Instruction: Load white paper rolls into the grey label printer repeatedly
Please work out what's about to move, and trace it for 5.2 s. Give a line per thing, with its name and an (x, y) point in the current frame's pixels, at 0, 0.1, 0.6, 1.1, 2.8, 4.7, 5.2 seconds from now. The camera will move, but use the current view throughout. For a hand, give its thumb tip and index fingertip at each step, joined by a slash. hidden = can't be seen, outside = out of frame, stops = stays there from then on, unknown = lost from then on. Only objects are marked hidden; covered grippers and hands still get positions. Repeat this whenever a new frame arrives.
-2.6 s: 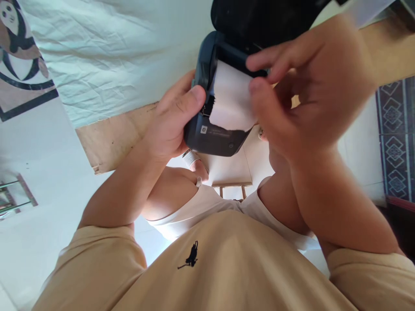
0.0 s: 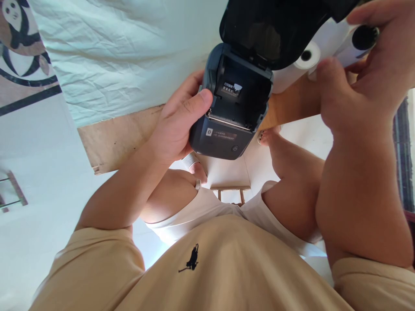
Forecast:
grey label printer: (232, 99) (232, 100) (233, 99) (223, 113) (235, 100) (223, 88) (227, 95)
white paper roll with wide black core: (347, 48) (347, 48) (355, 46) (252, 84) (232, 132) (214, 125) (231, 96)
left hand: (209, 86)/(227, 71) (209, 86)/(227, 74) (209, 84)/(231, 80) (209, 88)/(227, 66) (229, 129)/(216, 44) unknown
right hand: (321, 78)/(346, 25) (326, 76)/(340, 31) (336, 67)/(359, 19) (249, 110)/(258, 64) unknown

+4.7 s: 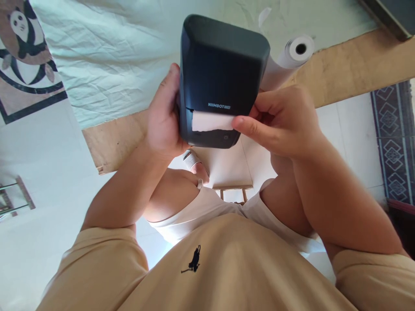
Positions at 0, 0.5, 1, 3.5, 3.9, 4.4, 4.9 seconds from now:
grey label printer: (220, 85) (224, 91) (215, 93) (222, 94) stops
white paper roll with wide black core: (213, 121) (226, 91) (222, 101) hidden (345, 24) stops
white paper roll with narrow core: (290, 59) (290, 59) (290, 59) (290, 59) (287, 77) (279, 74) (285, 73)
right hand: (236, 127)/(259, 131) (274, 77)/(265, 77) (245, 102)/(238, 87) unknown

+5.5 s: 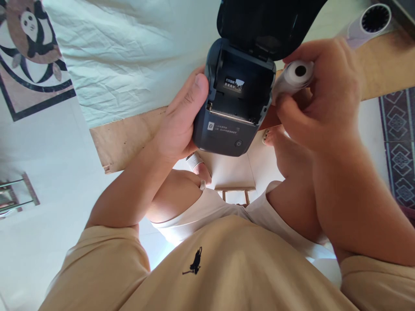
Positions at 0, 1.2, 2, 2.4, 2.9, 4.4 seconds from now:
grey label printer: (235, 97) (231, 102) (233, 87) (236, 92) (237, 92) (235, 95)
white paper roll with narrow core: (294, 78) (266, 71) (236, 97) (238, 99) (241, 103) (231, 124)
left hand: (201, 69)/(237, 70) (207, 77)/(231, 61) (215, 91)/(228, 69) (229, 117)/(229, 68) (229, 125)/(227, 67) (164, 87)/(215, 96)
right hand: (289, 103)/(288, 64) (267, 93)/(263, 49) (239, 130)/(239, 121) (253, 126)/(253, 109) unknown

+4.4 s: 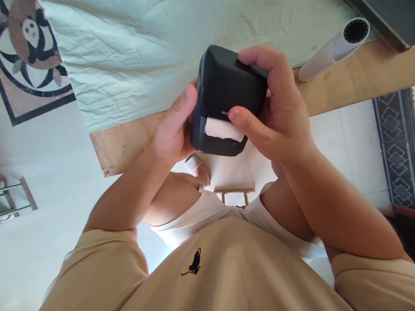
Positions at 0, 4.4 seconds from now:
white paper roll with narrow core: (224, 129) (235, 107)
left hand: (162, 94)/(211, 101) (207, 89)/(229, 84)
right hand: (236, 119)/(244, 58) (301, 81)/(276, 71)

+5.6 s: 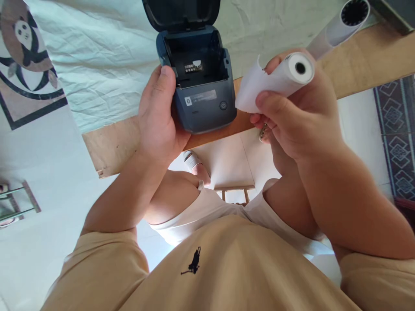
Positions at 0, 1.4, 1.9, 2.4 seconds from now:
grey label printer: hidden (196, 83) (188, 73) (188, 73)
white paper roll with narrow core: (282, 79) (265, 89) (253, 119) (232, 133)
right hand: (263, 98)/(264, 84) (263, 98)/(258, 70) (253, 145)/(255, 70) (243, 177)/(236, 103)

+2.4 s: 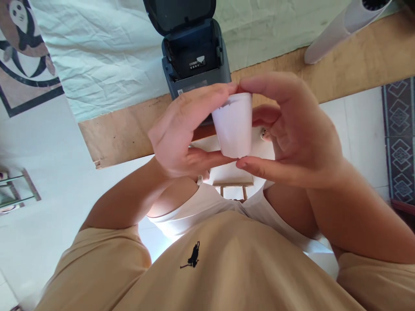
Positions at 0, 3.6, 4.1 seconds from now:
white paper roll with narrow core: (233, 124) (225, 132) (226, 136)
left hand: (236, 174)/(235, 97) (231, 153)/(226, 121) (222, 137)/(204, 83)
right hand: (243, 172)/(240, 90) (244, 146)/(250, 112) (228, 167)/(220, 130)

